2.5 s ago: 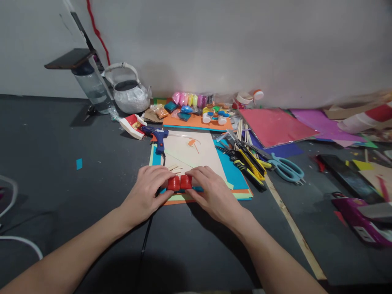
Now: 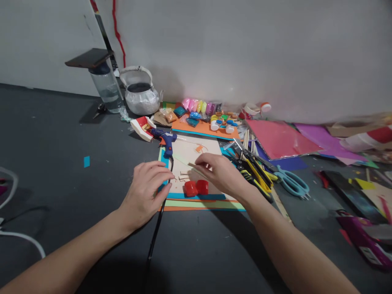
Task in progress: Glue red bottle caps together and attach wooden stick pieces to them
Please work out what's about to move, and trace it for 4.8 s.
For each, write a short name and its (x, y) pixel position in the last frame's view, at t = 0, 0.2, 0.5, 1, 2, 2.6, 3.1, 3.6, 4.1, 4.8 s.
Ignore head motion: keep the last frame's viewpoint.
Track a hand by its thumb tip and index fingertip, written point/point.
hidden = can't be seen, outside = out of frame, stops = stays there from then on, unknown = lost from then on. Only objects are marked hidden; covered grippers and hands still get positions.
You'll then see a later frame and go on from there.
red bottle cap: (190, 189) (190, 189) (190, 189) (191, 190) (199, 188) (200, 189) (195, 191) (196, 189) (184, 176) (185, 197)
bunch of short wooden sticks: (184, 176) (205, 174) (210, 179) (211, 181) hidden hidden hidden hidden hidden (186, 177)
left hand: (168, 182)/(174, 180) (170, 184)/(175, 179) (174, 186)/(176, 174) (194, 198)/(193, 184) (193, 187)/(197, 178) (196, 187)/(196, 180) (201, 201)/(193, 183) (195, 196)/(192, 176) (190, 177)/(188, 171) (185, 200)/(194, 191)
right hand: (195, 166)/(196, 169) (210, 174)/(207, 174) (217, 180)/(215, 179) (220, 180)/(215, 181) (198, 197)/(198, 178) (197, 195)/(198, 180) (196, 193)/(193, 175) (198, 192)/(193, 178) (208, 181)/(205, 172) (204, 199)/(201, 190)

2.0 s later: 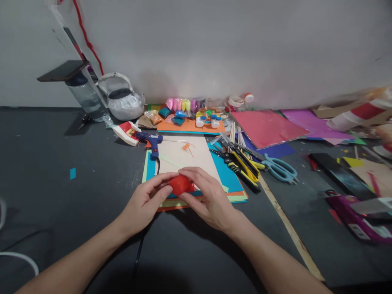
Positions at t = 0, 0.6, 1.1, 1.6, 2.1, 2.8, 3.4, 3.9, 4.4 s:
red bottle cap: (178, 185) (178, 186) (173, 189) (175, 187) (162, 176) (168, 196) (173, 217) stops
red bottle cap: (191, 187) (191, 187) (191, 187) (191, 187) (191, 187) (192, 187) (199, 224) stops
blue paper sheet: (228, 176) (228, 176) (228, 176) (228, 176) (228, 176) (228, 176) (228, 176) (225, 174) (188, 194)
left hand: (173, 185)/(179, 176) (175, 184)/(178, 178) (182, 198)/(174, 181) (178, 194)/(174, 174) (169, 176)/(170, 170) (171, 199)/(179, 189) (163, 189)/(156, 192) (146, 176)/(143, 182) (156, 178)/(158, 176)
right hand: (179, 194)/(176, 176) (176, 193)/(175, 178) (175, 191)/(172, 174) (178, 189)/(170, 177) (190, 178)/(188, 169) (190, 196)/(187, 187) (196, 200)/(197, 193) (199, 191)/(195, 190) (201, 171)/(202, 177)

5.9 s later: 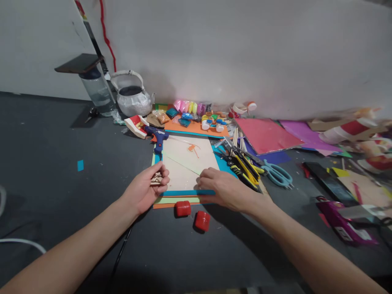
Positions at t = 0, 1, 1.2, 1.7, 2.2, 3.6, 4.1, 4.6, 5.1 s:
bunch of short wooden sticks: (156, 180) (152, 174) (156, 183) (158, 182) (164, 200) (131, 166) (127, 165) (131, 166) (133, 167)
light green paper strip: (187, 169) (191, 168) (191, 169) (188, 164) (177, 172) (143, 155) (134, 149) (142, 154) (146, 158)
blue paper sheet: (190, 193) (191, 182) (191, 193) (191, 193) (191, 193) (183, 181) (180, 171) (196, 194) (196, 194)
beige paper sheet: (189, 163) (189, 158) (190, 161) (190, 161) (190, 161) (188, 158) (186, 153) (192, 164) (192, 164)
yellow and black pliers: (246, 165) (246, 165) (246, 165) (246, 165) (246, 165) (246, 165) (246, 165) (239, 159) (248, 162)
left hand: (163, 163)/(164, 169) (166, 159)/(161, 166) (174, 168)/(168, 170) (175, 168)/(170, 173) (185, 180)/(183, 190) (139, 146)/(142, 150) (134, 143)/(138, 148) (139, 147)/(141, 151) (141, 149)/(144, 152)
right hand: (200, 196)/(198, 188) (211, 178)/(212, 180) (208, 181)/(208, 182) (203, 168)/(203, 172) (194, 197)/(194, 200) (198, 178)/(199, 182) (198, 172)/(202, 174) (233, 172)/(236, 172) (245, 169)/(252, 174)

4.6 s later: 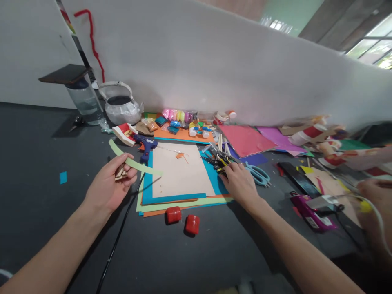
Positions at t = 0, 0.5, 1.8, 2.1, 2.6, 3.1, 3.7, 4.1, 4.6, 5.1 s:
bunch of short wooden sticks: (121, 175) (122, 175) (119, 173) (120, 173) (120, 173) (104, 166) (103, 164) (112, 168) (116, 167) (123, 167)
light green paper strip: (132, 162) (136, 166) (132, 163) (135, 165) (130, 162) (121, 157) (107, 151) (129, 170) (108, 179) (113, 170)
blue paper sheet: (184, 198) (184, 198) (181, 197) (179, 198) (175, 195) (174, 178) (172, 161) (174, 188) (170, 157) (177, 196)
beige paper sheet: (180, 169) (180, 169) (178, 169) (177, 169) (178, 168) (175, 160) (171, 146) (177, 163) (179, 149) (180, 166)
yellow and black pliers: (223, 163) (231, 164) (242, 170) stops
left hand: (128, 155)/(131, 159) (130, 157)/(133, 160) (126, 153)/(129, 157) (128, 154)/(130, 158) (128, 153)/(130, 158) (109, 146)/(111, 149) (107, 145)/(108, 149) (116, 149)/(119, 149) (123, 152)/(124, 152) (129, 154)/(129, 154)
right hand: (219, 175)/(221, 175) (229, 172)/(236, 175) (200, 193)/(197, 189) (191, 195)/(188, 188) (188, 196)/(185, 191) (189, 176)/(191, 180) (189, 151)/(192, 157) (190, 174)/(194, 179) (194, 160)/(197, 165) (194, 188)/(193, 189)

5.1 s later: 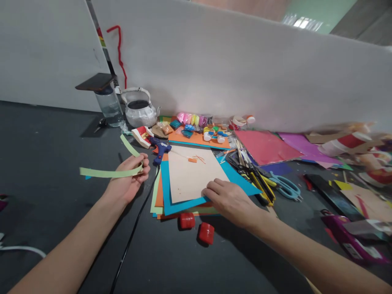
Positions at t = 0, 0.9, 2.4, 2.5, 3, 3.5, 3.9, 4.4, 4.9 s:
bunch of short wooden sticks: (140, 170) (141, 173) (146, 174) (145, 174) (149, 177) (162, 184) (154, 181) (154, 183) (166, 188)
light green paper strip: (130, 171) (138, 184) (152, 180) (151, 181) (155, 184) (175, 189) (199, 162) (195, 158) (201, 161)
blue paper sheet: (191, 203) (191, 206) (243, 190) stops
blue hot glue gun: (160, 148) (160, 148) (152, 149) (150, 149) (146, 151) stops
left hand: (146, 158)/(146, 157) (151, 160)/(151, 160) (153, 159)/(151, 161) (151, 158)/(149, 161) (157, 162)/(156, 165) (174, 168)/(171, 172) (162, 169)/(165, 170) (158, 171)/(163, 170) (160, 171)/(172, 174)
right hand: (207, 196)/(206, 197) (200, 209)/(198, 197) (155, 158)/(160, 155) (152, 158)/(157, 155) (164, 155)/(169, 162) (171, 187)/(180, 197) (201, 167)/(205, 172) (211, 157)/(211, 159) (182, 191)/(181, 189)

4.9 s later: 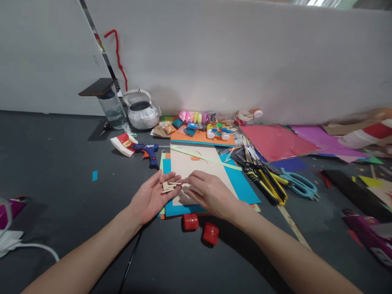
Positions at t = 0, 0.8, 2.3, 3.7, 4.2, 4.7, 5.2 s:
red bottle cap: (190, 221) (190, 221) (190, 221) (188, 194) (183, 193) (187, 198) (186, 190)
bunch of short wooden sticks: (170, 187) (190, 187) (189, 187) (202, 186) (196, 198) (197, 198) (203, 186)
left hand: (163, 171)/(174, 174) (180, 166)/(189, 170) (187, 189)/(184, 189) (194, 195)/(192, 191) (197, 203)/(193, 185) (195, 206)/(195, 194) (193, 198)/(191, 185)
right hand: (185, 190)/(184, 188) (202, 185)/(200, 186) (195, 190)/(196, 191) (208, 186)/(210, 194) (200, 198)/(206, 207) (202, 196)/(203, 200) (207, 187)/(210, 189)

